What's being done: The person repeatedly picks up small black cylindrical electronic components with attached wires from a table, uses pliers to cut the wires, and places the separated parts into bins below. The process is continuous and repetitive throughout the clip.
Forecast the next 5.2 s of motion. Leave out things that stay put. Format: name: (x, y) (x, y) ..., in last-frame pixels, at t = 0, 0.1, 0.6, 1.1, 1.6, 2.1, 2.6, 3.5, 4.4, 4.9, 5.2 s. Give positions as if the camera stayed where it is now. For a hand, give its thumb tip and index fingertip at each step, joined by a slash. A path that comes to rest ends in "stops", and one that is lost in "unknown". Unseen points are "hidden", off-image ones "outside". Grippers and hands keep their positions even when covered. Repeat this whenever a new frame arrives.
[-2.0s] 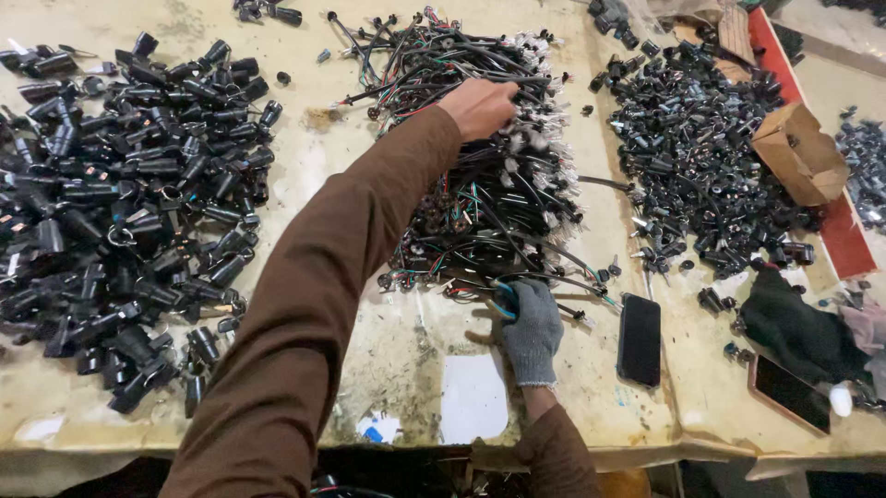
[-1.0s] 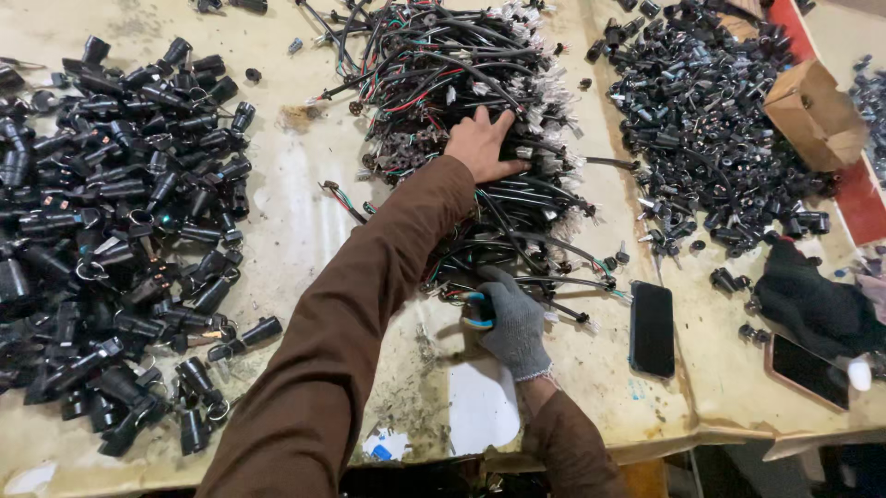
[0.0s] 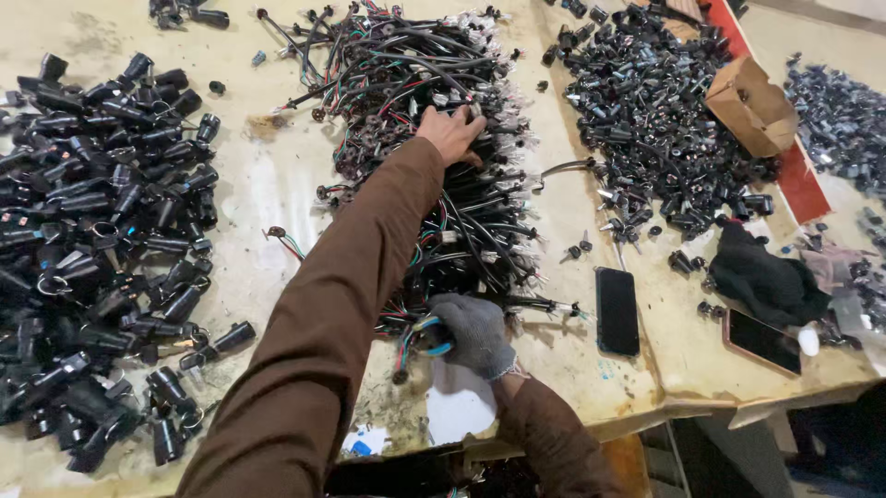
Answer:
blue-handled pliers: (433, 336) (432, 341) (542, 299) (548, 298) (626, 351) (589, 447) outside (433, 337) (463, 341) (454, 317) (456, 317)
black wire harness with white plug: hidden hidden hidden hidden (551, 326) (621, 491) hidden hidden hidden hidden hidden
left hand: (477, 165)/(477, 123) (475, 166)/(476, 127) (415, 278)/(413, 232) (465, 170)/(444, 177) (440, 377)/(441, 322) (446, 345)/(454, 311) outside outside (219, 152)/(178, 113) (256, 192)/(244, 150) (275, 248)/(276, 201)
right hand: (417, 335)/(431, 310) (420, 342)/(432, 316) (518, 287)/(529, 290) (542, 308)/(553, 295) (592, 357)/(595, 347) (635, 487)/outside outside (432, 338)/(436, 313) (452, 338)/(458, 319) (448, 306)/(455, 295) (447, 312)/(458, 298)

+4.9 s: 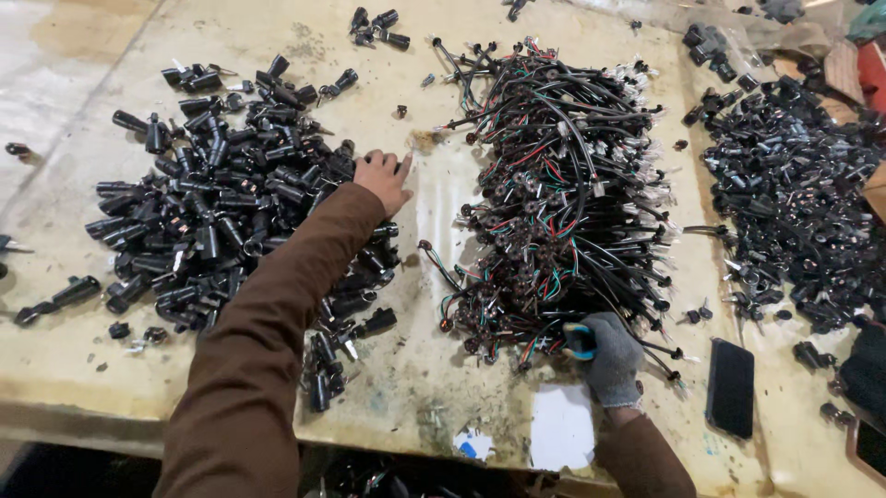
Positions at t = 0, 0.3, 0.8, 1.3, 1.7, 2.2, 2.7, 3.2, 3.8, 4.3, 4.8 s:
blue-handled pliers: (577, 342) (580, 342) (582, 347) (566, 359) (563, 413) (578, 355) (599, 340) (434, 445) (431, 422) (458, 409) outside
black lock cylinder: hidden hidden hidden hidden hidden hidden hidden hidden (404, 419) (420, 475) outside
left hand: (411, 192)/(410, 155) (420, 243)/(430, 204) (416, 311)/(436, 278) (559, 298)/(579, 283) (525, 260)/(560, 256) (398, 387)/(405, 339) (383, 393)/(376, 362) (391, 309)/(386, 289) (401, 428)/(418, 403) outside/(445, 477) outside
right hand: (572, 330)/(583, 321) (571, 335)/(586, 325) (568, 345)/(588, 333) (554, 362)/(575, 341) (561, 412)/(563, 384) (564, 363)/(580, 346) (569, 333)/(585, 328) (432, 438)/(430, 421) (421, 428)/(424, 399) (461, 417)/(462, 399) outside

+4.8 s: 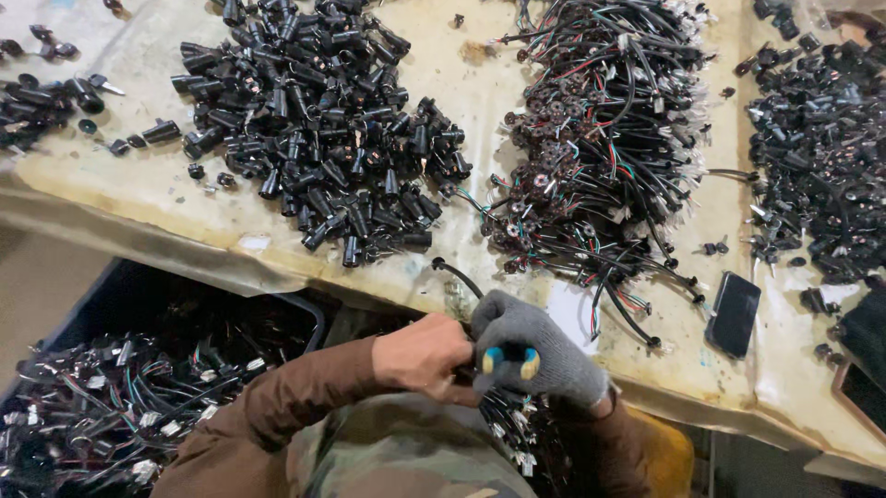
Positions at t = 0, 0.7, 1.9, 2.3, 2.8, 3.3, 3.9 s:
blue-handled pliers: (509, 361) (607, 400) (783, 195) (472, 289) (474, 292) (480, 308) (574, 336)
black lock cylinder: (467, 371) (479, 431) hidden hidden hidden hidden hidden
black lock cylinder: hidden hidden hidden hidden (473, 172) (458, 240) (473, 328)
black wire harness with white plug: (464, 281) (496, 335) (470, 388) hidden hidden hidden hidden
black wire harness with white plug: hidden hidden (675, 213) (642, 299) stops
left hand: (470, 390)/(471, 363) (488, 457)/(499, 416) (421, 368)/(439, 349) (463, 170)/(469, 170) (472, 182)/(479, 172) (446, 213)/(481, 222) (489, 344)/(494, 332)
right hand: (479, 366)/(481, 345) (608, 398)/(565, 395) (736, 159)/(772, 164) (474, 288)/(481, 279) (489, 315)/(475, 277) (470, 311)/(483, 290) (526, 320)/(539, 314)

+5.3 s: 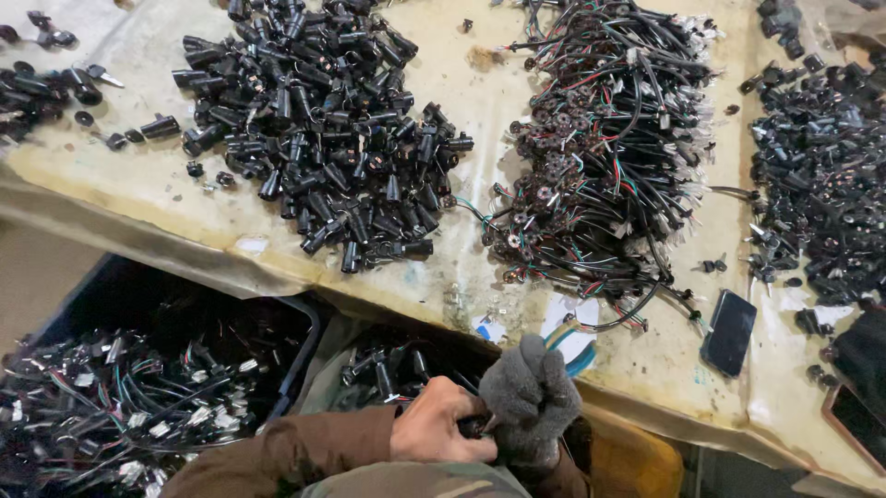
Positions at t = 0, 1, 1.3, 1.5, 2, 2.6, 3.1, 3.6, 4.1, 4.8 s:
blue-handled pliers: (568, 350) (442, 195) (437, 310) (449, 301) (438, 299) (440, 301) (527, 368) (596, 403) (570, 409) (587, 298)
black lock cylinder: (473, 426) (407, 365) hidden hidden hidden hidden hidden hidden hidden hidden
black lock cylinder: hidden hidden hidden hidden (450, 129) (438, 237) (463, 363) (466, 400) (474, 417) hidden
black wire harness with white plug: (489, 425) (459, 387) hidden hidden hidden hidden hidden hidden hidden hidden
black wire harness with white plug: hidden hidden hidden hidden (488, 260) (485, 268) (476, 281) (471, 317) (479, 325) hidden
left hand: (486, 445)/(495, 426) (394, 405)/(397, 393) (400, 298)/(415, 283) (417, 191)/(439, 167) (457, 158)/(462, 148) (442, 250)/(448, 221) (482, 387)/(486, 363) (476, 413)/(475, 389) (494, 442)/(497, 414) (440, 321)/(454, 306)
right hand: (562, 349)/(542, 374) (427, 191)/(451, 194) (442, 301)/(448, 290) (440, 312)/(447, 293) (439, 311)/(434, 280) (432, 309)/(441, 295) (491, 374)/(500, 362) (548, 408)/(544, 395) (559, 423)/(538, 411) (537, 281)/(561, 282)

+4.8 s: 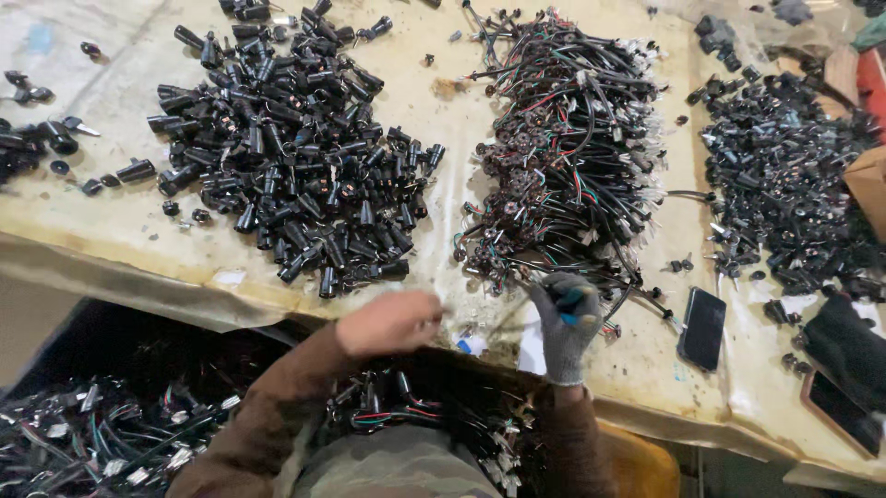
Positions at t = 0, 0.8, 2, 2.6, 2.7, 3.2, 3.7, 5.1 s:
blue-handled pliers: (574, 302) (456, 314) (478, 401) (552, 410) (565, 409) (580, 352) (682, 372) (482, 374)
black lock cylinder: (433, 156) (434, 210) (433, 394) (453, 441) (459, 443) (366, 419) hidden hidden
black wire harness with white plug: hidden (521, 287) (462, 322) (463, 360) (469, 363) (459, 435) hidden hidden
black wire harness with white plug: hidden hidden hidden hidden hidden hidden (642, 272) (492, 195)
left hand: (432, 329)/(446, 315) (420, 213)/(437, 206) (449, 436)/(455, 409) (472, 476)/(473, 441) (474, 484)/(481, 449) (392, 463)/(412, 451) (408, 338)/(414, 316) (451, 398)/(446, 372)
right hand: (526, 287)/(548, 287) (464, 328)/(464, 304) (463, 410)/(459, 392) (574, 438)/(537, 432) (560, 431)/(533, 439) (544, 340)/(556, 341) (607, 330)/(614, 333) (448, 365)/(462, 356)

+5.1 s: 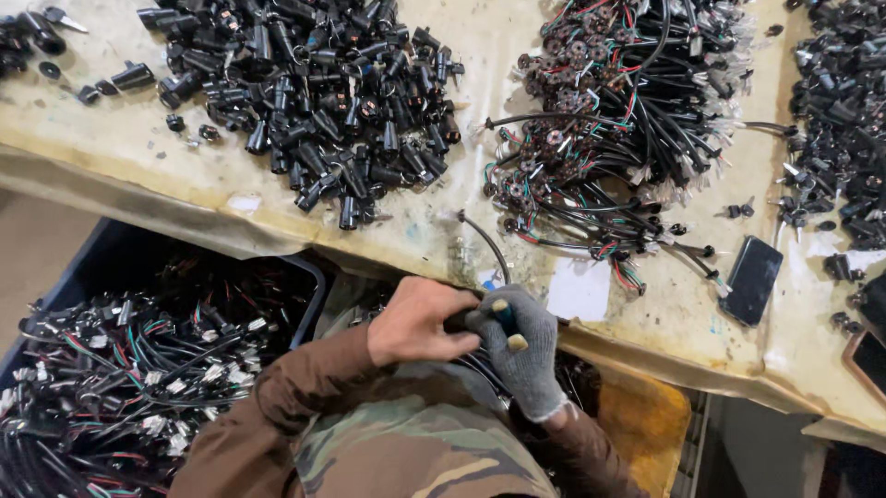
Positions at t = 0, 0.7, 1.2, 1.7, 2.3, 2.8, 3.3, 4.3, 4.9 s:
blue-handled pliers: (508, 325) (590, 357) (613, 326) (507, 284) (617, 286) (549, 279) (489, 250) (527, 342) (601, 357)
black lock cylinder: (460, 320) (482, 392) (480, 376) (428, 335) hidden hidden hidden hidden hidden
black lock cylinder: hidden hidden hidden hidden (449, 135) (404, 293) (459, 313) (466, 339) (487, 352)
black wire harness with white plug: (491, 246) (496, 289) (501, 291) (476, 360) hidden hidden hidden hidden hidden
black wire harness with white plug: hidden hidden hidden (578, 276) (574, 274) (570, 271) (575, 264) (509, 260) (525, 269)
left hand: (471, 344)/(468, 317) (492, 402)/(496, 376) (487, 399)/(496, 378) (411, 377)/(435, 347) (456, 154)/(447, 131) (422, 307)/(413, 282) (463, 318)/(471, 317) (475, 360)/(473, 334) (494, 373)/(495, 349)
right hand: (471, 313)/(488, 305) (616, 369)/(571, 364) (625, 334)/(580, 345) (512, 288)/(523, 272) (571, 264)/(593, 263) (523, 267)/(540, 260) (491, 272)/(494, 243) (486, 336)/(502, 329) (574, 361)/(553, 355)

